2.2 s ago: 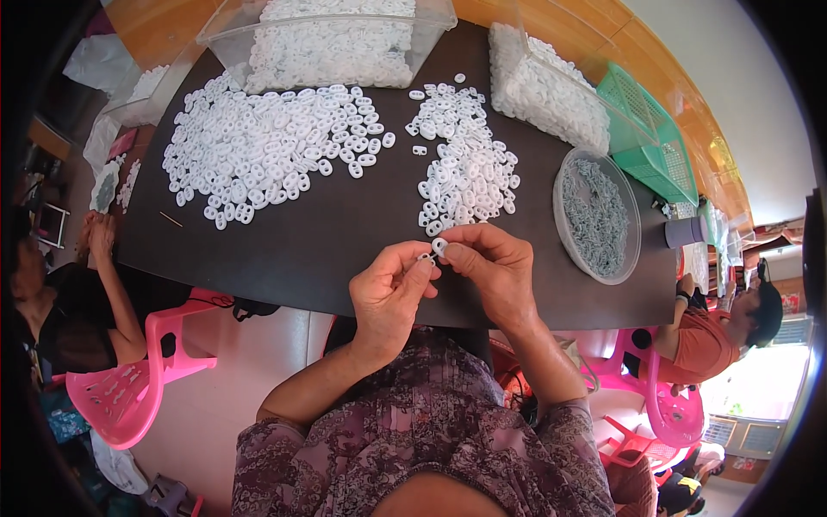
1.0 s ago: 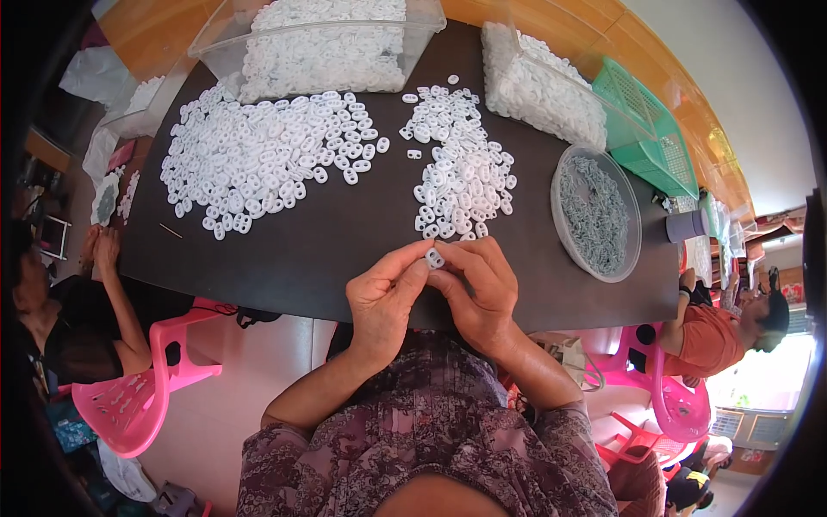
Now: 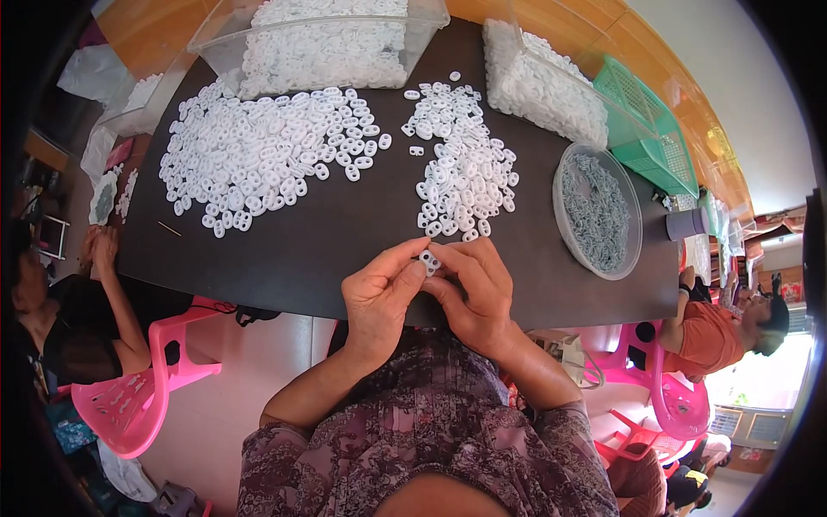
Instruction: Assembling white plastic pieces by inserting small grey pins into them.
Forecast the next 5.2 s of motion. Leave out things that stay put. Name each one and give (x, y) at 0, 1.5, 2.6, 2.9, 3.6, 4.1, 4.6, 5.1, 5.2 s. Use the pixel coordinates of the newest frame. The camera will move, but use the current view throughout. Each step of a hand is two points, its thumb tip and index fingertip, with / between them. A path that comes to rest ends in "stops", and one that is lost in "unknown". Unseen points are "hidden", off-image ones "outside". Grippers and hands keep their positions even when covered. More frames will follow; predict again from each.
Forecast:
white oval plastic shell: (430, 261) (422, 272) (431, 273) (428, 278) (427, 278) hidden hidden hidden hidden
left hand: (419, 265)/(425, 241) (409, 273)/(417, 255) (413, 272)/(420, 257) (413, 286)/(418, 263) (410, 277)/(416, 265) (395, 235)/(396, 217) (416, 219)/(414, 210) (415, 241)/(408, 240) (430, 250)/(423, 247)
right hand: (430, 279)/(435, 248) (415, 288)/(429, 260) (419, 280)/(437, 256) (417, 287)/(433, 262) (420, 281)/(430, 263) (598, 84)/(599, 78) (559, 126)/(561, 116) (563, 214)/(562, 208) (560, 213)/(558, 209)

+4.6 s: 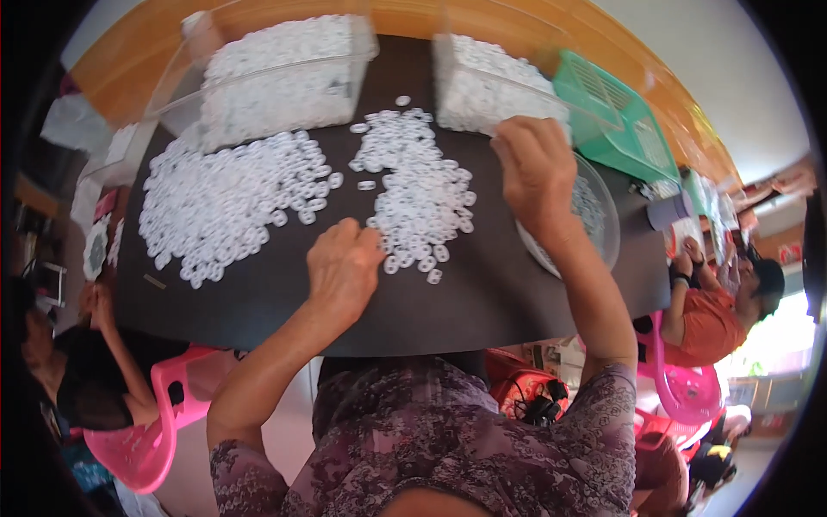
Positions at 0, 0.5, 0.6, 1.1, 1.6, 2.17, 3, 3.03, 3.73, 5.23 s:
left hand: (376, 253)/(372, 244) (374, 276)/(366, 276) (387, 284)/(380, 282) (400, 300)/(395, 295) (408, 303)/(406, 288) (411, 301)/(408, 295) (408, 306)/(408, 299) (409, 307)/(408, 299) (408, 303)/(405, 297) (395, 305)/(400, 296)
right hand: (505, 139)/(505, 129) (530, 226)/(528, 220) (527, 224)/(525, 221) (537, 218)/(531, 209) (534, 219)/(534, 219) (485, 248)/(485, 246) (462, 248)/(465, 242) (461, 247)/(464, 241) (474, 247)/(474, 240) unknown

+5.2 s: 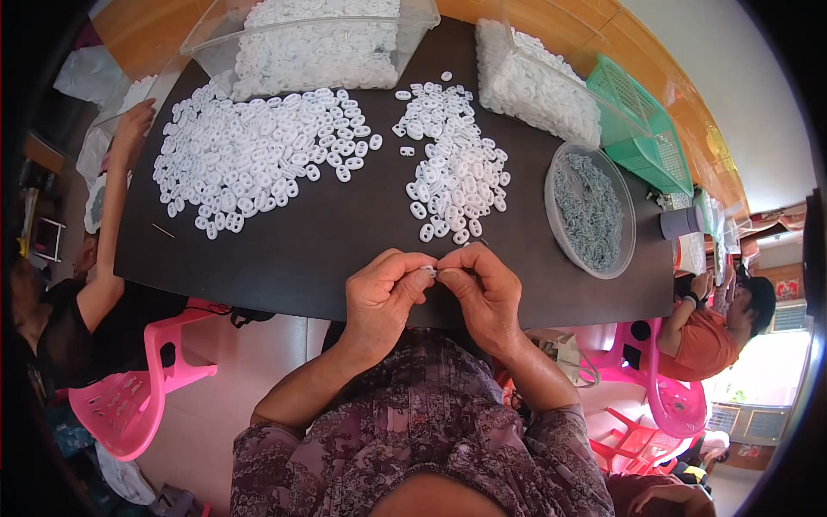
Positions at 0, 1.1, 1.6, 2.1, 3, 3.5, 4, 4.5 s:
white oval plastic shell: (476, 227) (476, 227) (476, 227) (476, 227) (473, 227) (471, 235) (443, 255) (435, 253)
small grey pin: hidden (429, 271) (421, 265) (422, 263) (424, 260) (437, 255) (432, 260) (427, 261)
left hand: (428, 271)/(433, 263) (423, 277)/(425, 266) (415, 266)/(416, 255) (414, 268)/(419, 257) (412, 264)/(418, 253) (426, 259)/(432, 249) (424, 264)/(429, 251) (419, 265)/(422, 253)

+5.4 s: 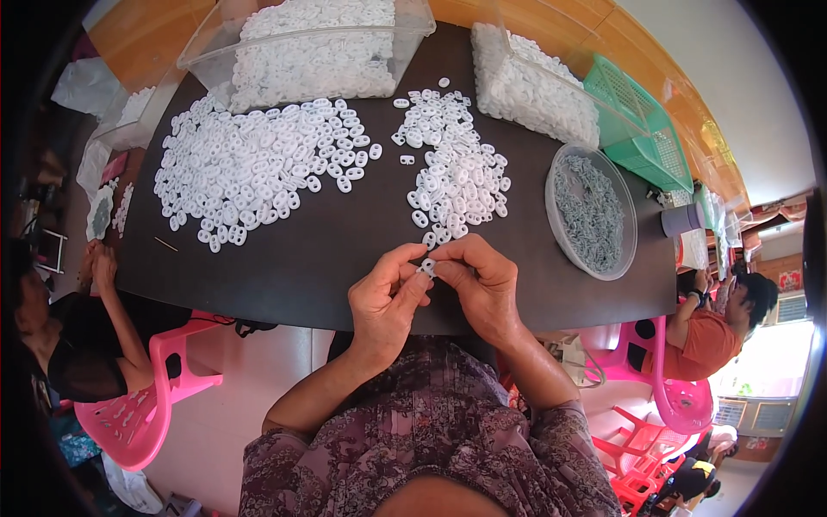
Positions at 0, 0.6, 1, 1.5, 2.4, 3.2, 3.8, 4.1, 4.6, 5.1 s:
small white plastic insert: (425, 271) (424, 269) (432, 272) (433, 276) (426, 284) (421, 293) hidden hidden hidden hidden
white oval plastic shell: (429, 266) (427, 265) (434, 267) (435, 271) (427, 280) (423, 290) (424, 290) hidden hidden hidden
left hand: (425, 274)/(424, 248) (423, 274)/(424, 245) (422, 268)/(427, 246) (423, 277)/(426, 253) (419, 285)/(420, 267) (415, 296)/(416, 275) (410, 291)/(419, 275) (414, 274)/(419, 250) (438, 264)/(444, 253) (458, 269)/(469, 256)
right hand: (443, 266)/(438, 257) (434, 283)/(434, 255) (435, 283)/(441, 252) (432, 287)/(443, 257) (420, 291)/(434, 268) (413, 300)/(432, 278) (422, 293)/(435, 277) (523, 202)/(524, 195) (542, 124)/(544, 115) (490, 243)/(494, 240)

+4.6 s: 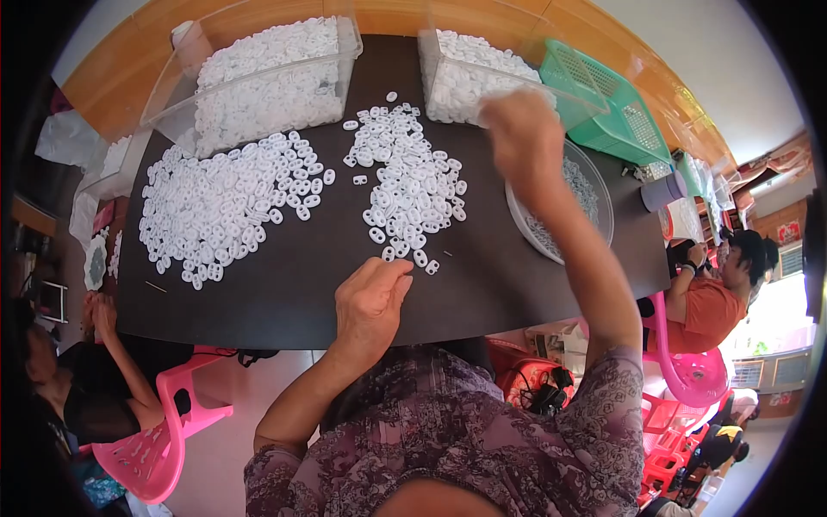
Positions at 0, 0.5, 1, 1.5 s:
small grey pin: (448, 253) (448, 260) (448, 266) (447, 273)
left hand: (404, 277)/(407, 265) (425, 279)/(432, 265) (445, 276)/(443, 267) (423, 282)/(421, 273)
right hand: (491, 122)/(491, 113) (458, 248)/(461, 245) (474, 249)/(479, 247) (459, 277)/(458, 269)

